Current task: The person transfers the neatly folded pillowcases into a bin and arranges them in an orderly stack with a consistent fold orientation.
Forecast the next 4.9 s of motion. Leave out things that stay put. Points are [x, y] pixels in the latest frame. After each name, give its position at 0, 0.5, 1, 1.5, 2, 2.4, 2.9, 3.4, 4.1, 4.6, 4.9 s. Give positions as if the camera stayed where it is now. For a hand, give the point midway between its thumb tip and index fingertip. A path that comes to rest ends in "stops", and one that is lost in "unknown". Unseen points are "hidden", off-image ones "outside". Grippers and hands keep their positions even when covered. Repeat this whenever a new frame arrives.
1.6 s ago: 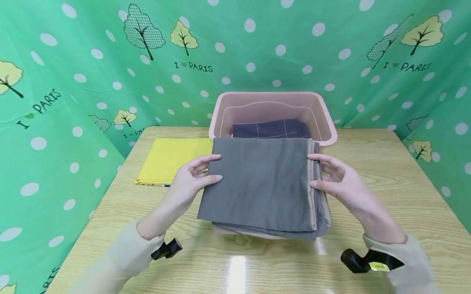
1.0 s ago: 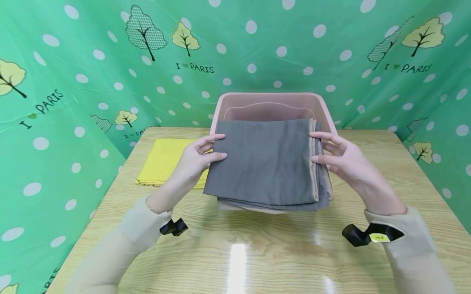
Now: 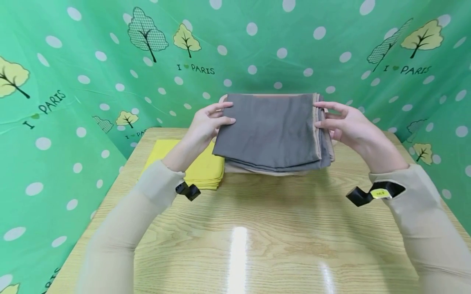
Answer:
stack of folded gray pillowcases: [272, 131] [273, 120] [271, 112] [270, 109] [271, 108] [270, 112] [271, 117] [267, 133] stops
left hand: [231, 111] [233, 98] [234, 90] [236, 86] [237, 86] [237, 93] [237, 101] [236, 103] [231, 116] [215, 130] [207, 141]
right hand: [312, 112] [311, 101] [306, 93] [303, 91] [303, 92] [301, 97] [302, 104] [301, 107] [286, 120] [274, 136] [268, 148]

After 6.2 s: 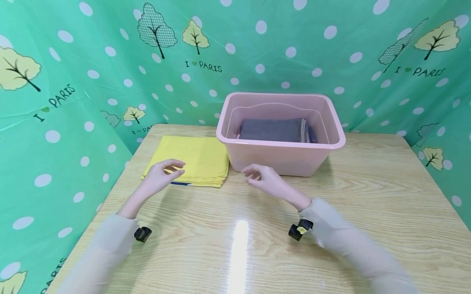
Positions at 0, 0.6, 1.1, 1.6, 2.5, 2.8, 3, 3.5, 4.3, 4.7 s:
left hand: [180, 168] [164, 168] [155, 166] [150, 162] [149, 160] [149, 160] [149, 159] [149, 159] [151, 164] [150, 169]
right hand: [241, 177] [228, 179] [226, 176] [225, 174] [220, 169] [219, 168] [217, 167] [214, 165] [214, 168] [213, 172]

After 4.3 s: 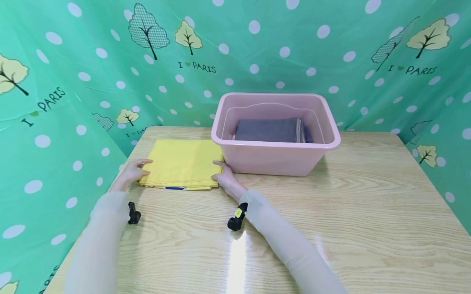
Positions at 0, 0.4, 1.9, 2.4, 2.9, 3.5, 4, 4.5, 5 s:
stack of folded yellow pillowcases: [183, 163] [181, 168] [179, 173] [177, 179] [175, 184] [170, 183] [160, 181] [156, 177] [153, 172]
left hand: [146, 167] [145, 172] [140, 172] [138, 176] [133, 180] [123, 185] [110, 185] [101, 184] [94, 180]
right hand: [209, 170] [208, 173] [209, 173] [209, 175] [207, 177] [200, 175] [193, 172] [192, 166] [191, 163]

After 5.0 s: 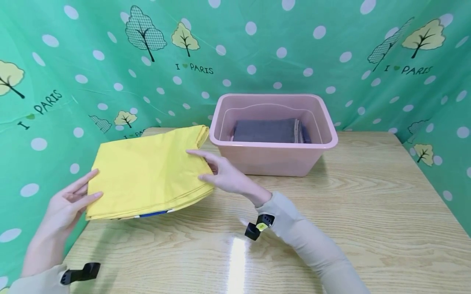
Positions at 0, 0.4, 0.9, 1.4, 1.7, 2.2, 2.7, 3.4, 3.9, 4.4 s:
stack of folded yellow pillowcases: [150, 175] [158, 169] [172, 163] [186, 159] [197, 156] [213, 151] [232, 145] [255, 140] [265, 133] [269, 125]
left hand: [91, 183] [100, 176] [115, 168] [132, 160] [142, 156] [157, 148] [178, 140] [201, 132] [212, 122] [220, 113]
right hand: [189, 165] [197, 161] [210, 156] [226, 153] [238, 152] [256, 148] [278, 146] [304, 138] [313, 127] [316, 116]

